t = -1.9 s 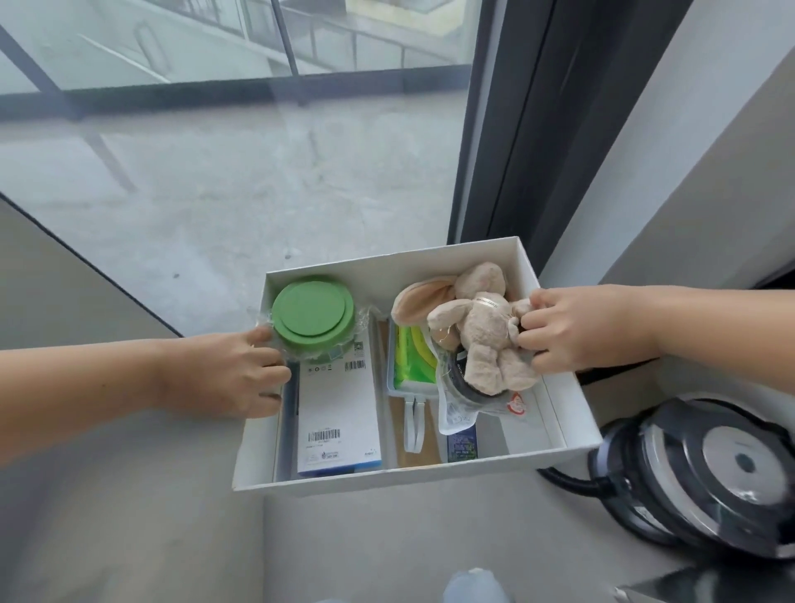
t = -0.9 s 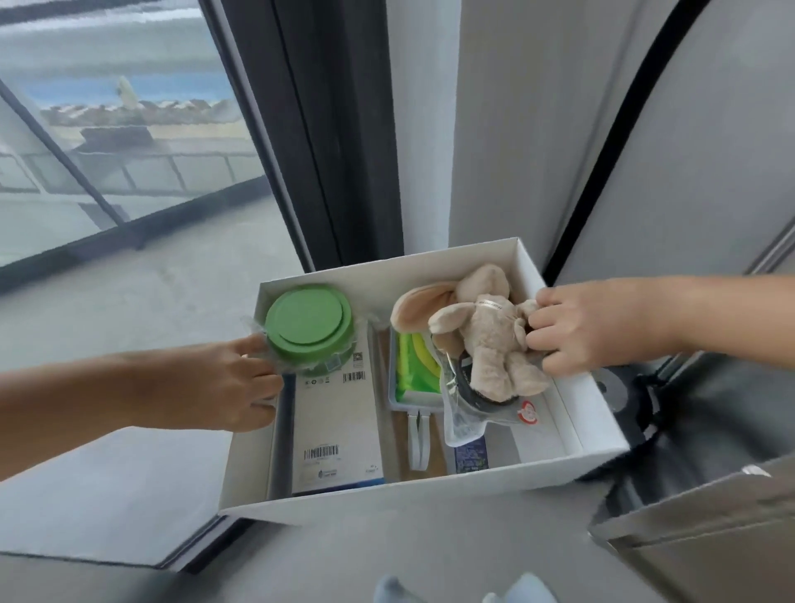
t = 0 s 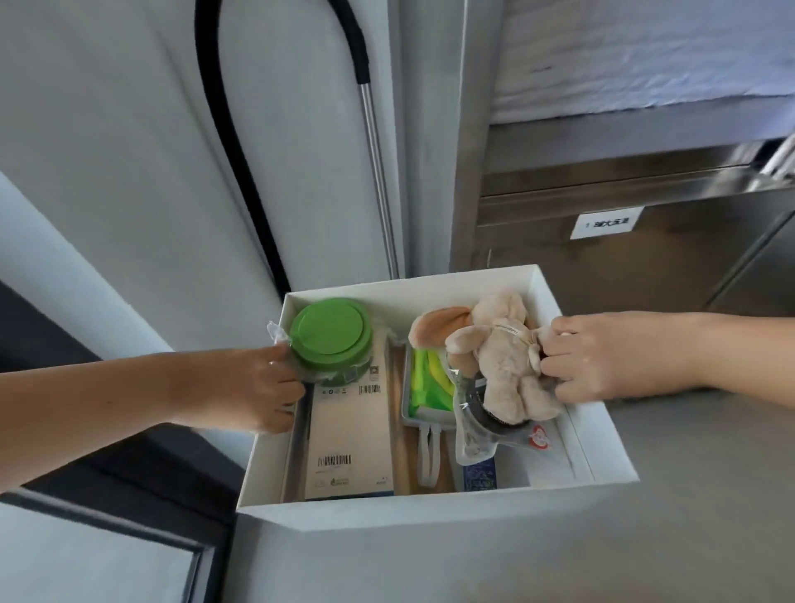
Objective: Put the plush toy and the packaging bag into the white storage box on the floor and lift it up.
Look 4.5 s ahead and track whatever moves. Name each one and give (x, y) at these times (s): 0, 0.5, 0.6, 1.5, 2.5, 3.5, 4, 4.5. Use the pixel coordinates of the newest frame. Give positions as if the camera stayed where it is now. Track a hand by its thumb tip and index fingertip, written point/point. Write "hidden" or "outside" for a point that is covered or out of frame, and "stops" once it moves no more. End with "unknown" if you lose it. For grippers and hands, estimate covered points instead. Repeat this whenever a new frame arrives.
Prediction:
white storage box with plush toy and packaged items: (430, 398) (745, 389) outside outside outside outside outside outside
left hand: (275, 391)/(264, 405) (534, 332)/(535, 343) (588, 326)/(590, 338) outside outside outside outside outside
right hand: (586, 354)/(595, 377) outside outside outside outside outside outside outside

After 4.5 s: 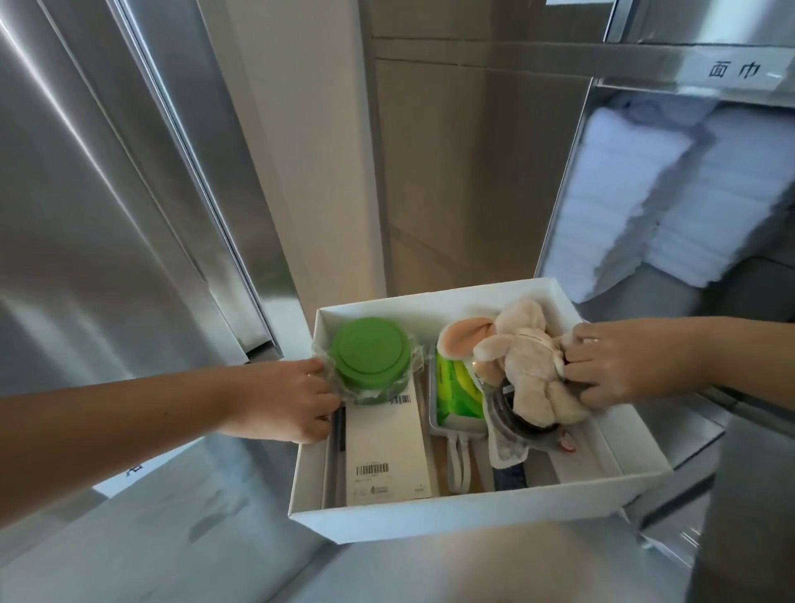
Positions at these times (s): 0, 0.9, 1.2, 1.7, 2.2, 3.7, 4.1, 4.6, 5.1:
white storage box with plush toy and packaged items: (465, 408) (492, 317) (487, 288) (452, 244) (427, 235) (341, 213) (339, 230) (331, 263) (339, 317)
left hand: (296, 407)/(294, 420) (353, 325)/(356, 331) (356, 304)/(364, 308) (343, 284)/(353, 281) (328, 283)/(343, 277) (270, 242)/(282, 237) (284, 258)/(294, 258) (274, 294)/(283, 290) (294, 345)/(300, 342)
right hand: (595, 375)/(603, 384) (593, 299)/(599, 302) (574, 266)/(581, 270) (521, 218)/(524, 218) (482, 208)/(483, 207) (380, 199)/(375, 208) (374, 213)/(372, 221) (377, 249)/(370, 250) (373, 299)/(370, 301)

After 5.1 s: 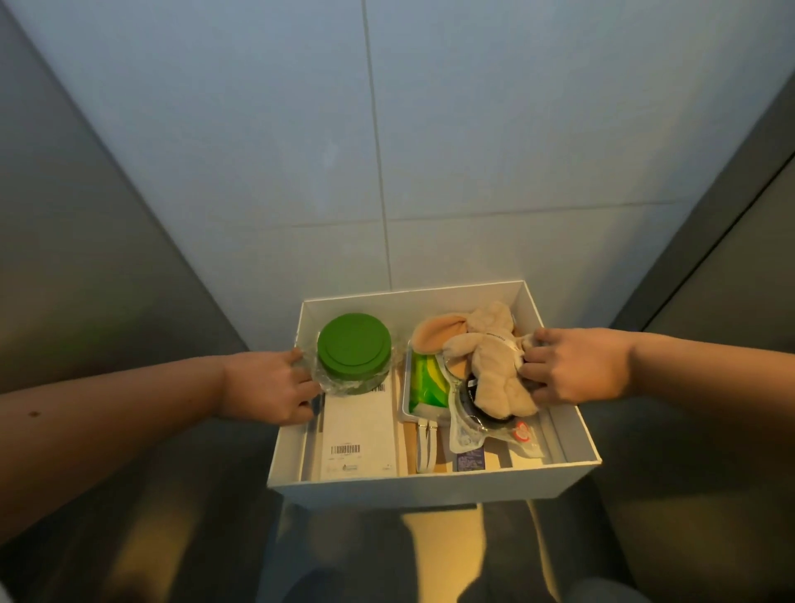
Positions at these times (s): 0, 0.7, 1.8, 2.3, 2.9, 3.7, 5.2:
white storage box with plush toy and packaged items: (427, 392) (428, 444) (430, 436) stops
left hand: (273, 399)/(284, 403) (321, 448)/(329, 454) (307, 453)/(326, 451) (322, 450)/(338, 447) (361, 461)/(372, 451) (421, 492)/(411, 452) (414, 483)/(407, 450)
right hand: (564, 386)/(551, 388) (516, 439)/(505, 440) (502, 430)/(494, 431) (506, 431)/(493, 432) (507, 473)/(492, 462) (437, 507)/(427, 444) (436, 505)/(426, 443)

